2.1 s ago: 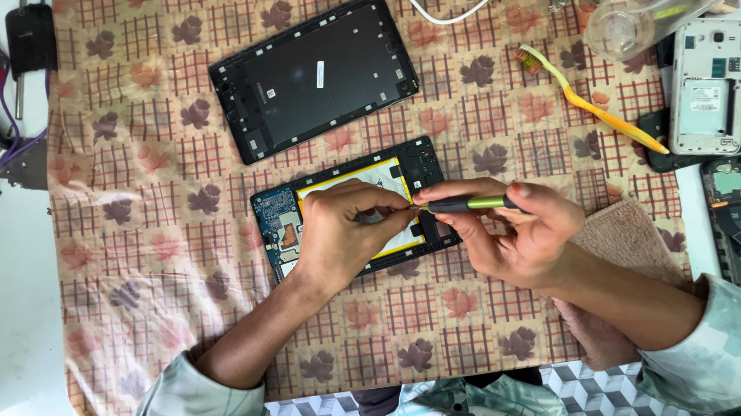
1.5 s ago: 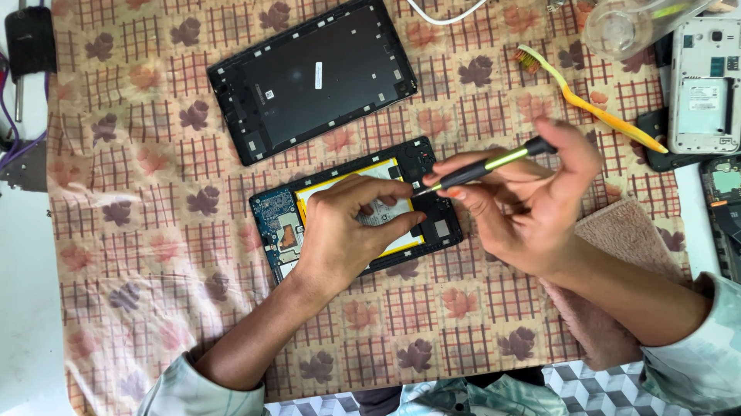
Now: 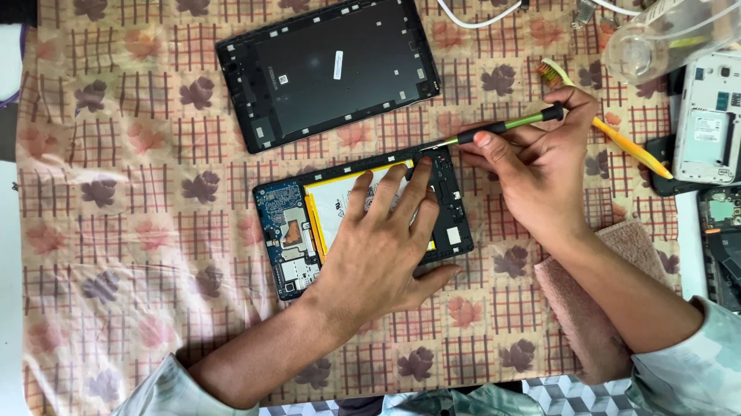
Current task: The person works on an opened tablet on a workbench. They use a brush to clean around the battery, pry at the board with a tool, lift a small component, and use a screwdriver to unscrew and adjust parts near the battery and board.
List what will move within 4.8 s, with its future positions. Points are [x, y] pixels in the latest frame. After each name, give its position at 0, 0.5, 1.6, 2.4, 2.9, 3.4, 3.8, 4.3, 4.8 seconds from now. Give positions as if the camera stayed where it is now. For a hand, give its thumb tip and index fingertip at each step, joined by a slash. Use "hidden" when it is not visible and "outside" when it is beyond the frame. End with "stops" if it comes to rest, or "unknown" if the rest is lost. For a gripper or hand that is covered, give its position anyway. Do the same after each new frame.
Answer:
black and green precision screwdriver: [500, 126] [500, 125] [502, 126] [508, 124] [505, 124] [495, 112] [494, 55] [479, 85] [468, 92]
left hand: [453, 274]/[416, 205] [452, 273]/[415, 204] [452, 272]/[415, 207] [454, 270]/[417, 206] [457, 269]/[421, 200] [455, 255]/[432, 183] [452, 252]/[440, 180] [455, 253]/[431, 206] [459, 263]/[420, 206]
right hand: [488, 133]/[537, 103] [490, 129]/[536, 98] [490, 132]/[539, 109] [495, 127]/[544, 104] [493, 127]/[541, 100] [489, 113]/[531, 81] [476, 54]/outside [465, 84]/[524, 24] [455, 99]/[505, 42]

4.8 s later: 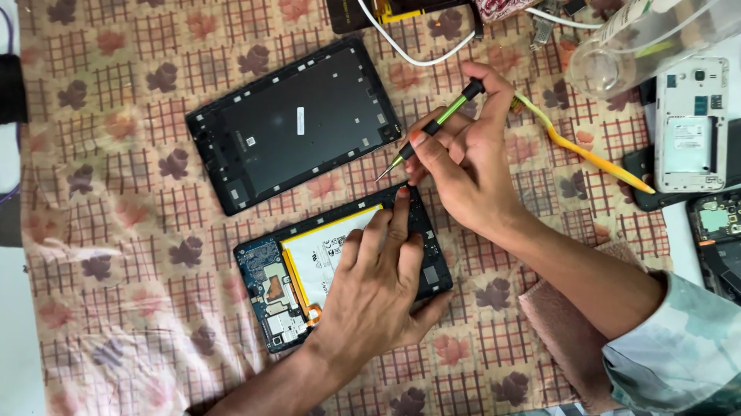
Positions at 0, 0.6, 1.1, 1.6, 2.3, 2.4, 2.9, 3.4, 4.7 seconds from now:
black and green precision screwdriver: [433, 127] [444, 125] [430, 142] [430, 140] [399, 169] [395, 178] [403, 170] [396, 161] [393, 144]
right hand: [420, 136]/[463, 74] [431, 131]/[476, 78] [414, 155]/[454, 108] [416, 157]/[452, 104] [388, 186]/[393, 143] [391, 194]/[385, 161] [387, 196]/[382, 169] [402, 176]/[415, 132] [382, 170]/[393, 94]

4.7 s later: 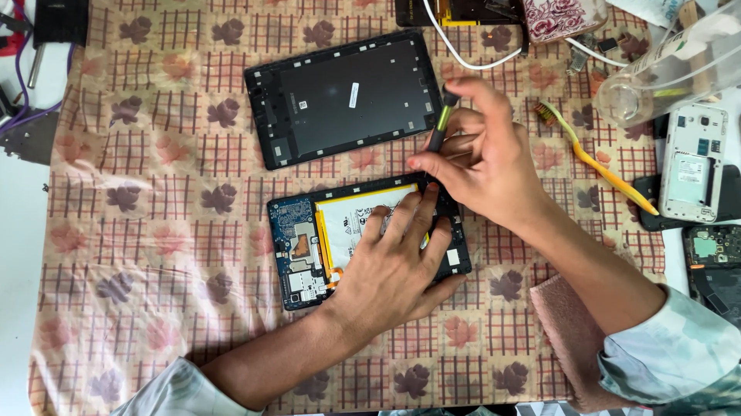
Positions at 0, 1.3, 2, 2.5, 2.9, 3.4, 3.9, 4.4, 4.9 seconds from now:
black and green precision screwdriver: [439, 131] [444, 140] [434, 151] [441, 142] [442, 146] [442, 143] [439, 141] [448, 145] [437, 141]
right hand: [420, 156]/[452, 83] [428, 163]/[454, 104] [433, 166]/[451, 123] [429, 163]/[467, 110] [431, 163]/[470, 120] [429, 168]/[468, 112] [433, 161]/[463, 120] [433, 162]/[479, 118] [434, 162]/[461, 109]

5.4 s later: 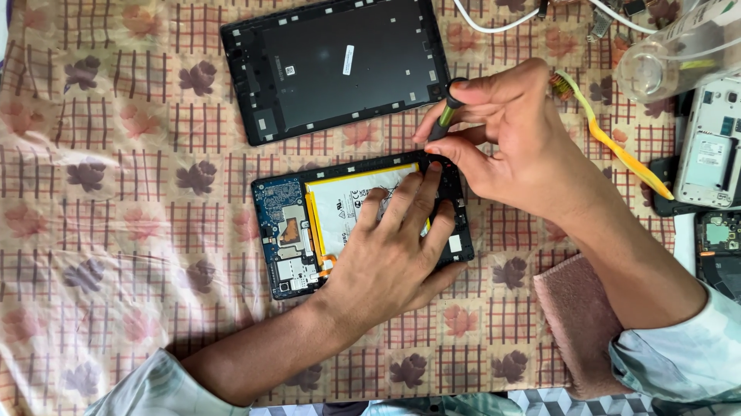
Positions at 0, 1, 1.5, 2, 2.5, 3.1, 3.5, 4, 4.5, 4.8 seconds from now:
black and green precision screwdriver: [441, 122] [436, 127] [435, 136] [443, 123] [440, 124] [446, 99] [442, 111] [431, 112] [432, 116] [452, 105]
left hand: [462, 270]/[435, 213] [462, 270]/[436, 215] [464, 270]/[434, 216] [463, 271]/[437, 212] [464, 270]/[438, 214] [461, 270]/[436, 210] [442, 268]/[423, 262] [436, 266]/[426, 261] [437, 264]/[430, 261] [438, 261]/[435, 260]
right hand: [437, 145]/[471, 96] [432, 148]/[472, 96] [426, 144]/[464, 106] [447, 136]/[467, 85] [433, 140]/[473, 81] [439, 131]/[474, 54] [436, 137]/[471, 75] [412, 141]/[446, 72] [436, 130]/[444, 76] [437, 130]/[482, 70]

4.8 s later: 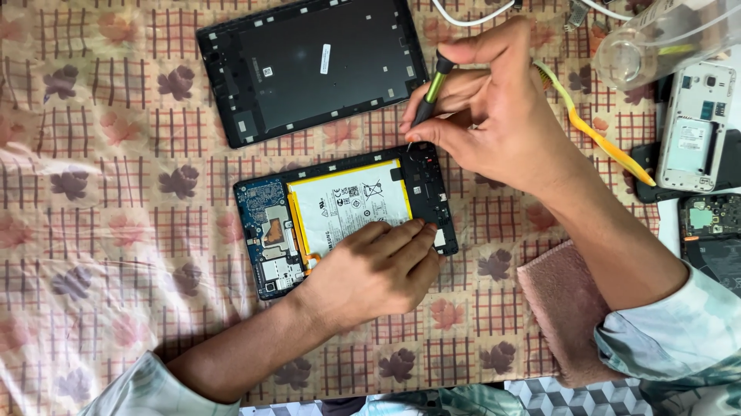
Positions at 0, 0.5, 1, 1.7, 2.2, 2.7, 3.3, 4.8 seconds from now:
black and green precision screwdriver: [428, 99] [414, 113] [411, 116] [415, 112] [463, 64] [409, 87] [415, 86] [488, 108]
left hand: [425, 255]/[422, 254] [423, 255]/[416, 256] [422, 252]/[415, 256] [429, 255]/[420, 259] [431, 244]/[427, 211] [438, 242]/[410, 173] [434, 222]/[412, 173] [400, 175]/[394, 162]
right hand: [415, 125]/[454, 63] [417, 135]/[432, 76] [415, 130]/[427, 80] [407, 133]/[444, 72] [434, 66]/outside [418, 93]/[442, 107] [423, 79]/[441, 97] [493, 112]/[559, 63]

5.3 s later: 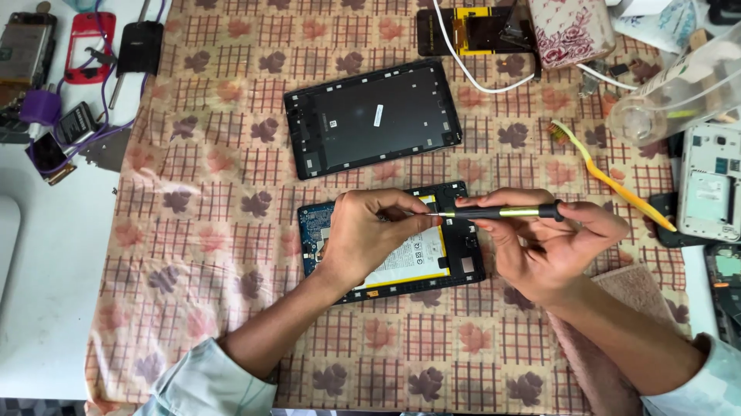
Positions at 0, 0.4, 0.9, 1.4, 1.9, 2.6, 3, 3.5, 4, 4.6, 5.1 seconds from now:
black and green precision screwdriver: [496, 213] [494, 221] [496, 218] [518, 179] [516, 179] [527, 174] [527, 173] [527, 173] [525, 172] [517, 181] [512, 184]
left hand: [430, 221]/[426, 210] [427, 222]/[423, 213] [435, 233]/[433, 223] [445, 242]/[439, 213] [455, 274]/[446, 254] [452, 296]/[443, 277] [454, 295]/[443, 275] [453, 295]/[443, 275] [454, 295]/[443, 274] [457, 296]/[445, 269] [461, 292]/[446, 246]
right hand: [497, 226]/[550, 215] [482, 230]/[545, 214] [479, 233]/[543, 210] [502, 195]/[568, 163] [496, 201]/[559, 155] [507, 194]/[568, 154] [508, 193]/[566, 154] [508, 193]/[564, 155] [504, 195]/[564, 152] [498, 197]/[548, 162] [491, 199]/[540, 163]

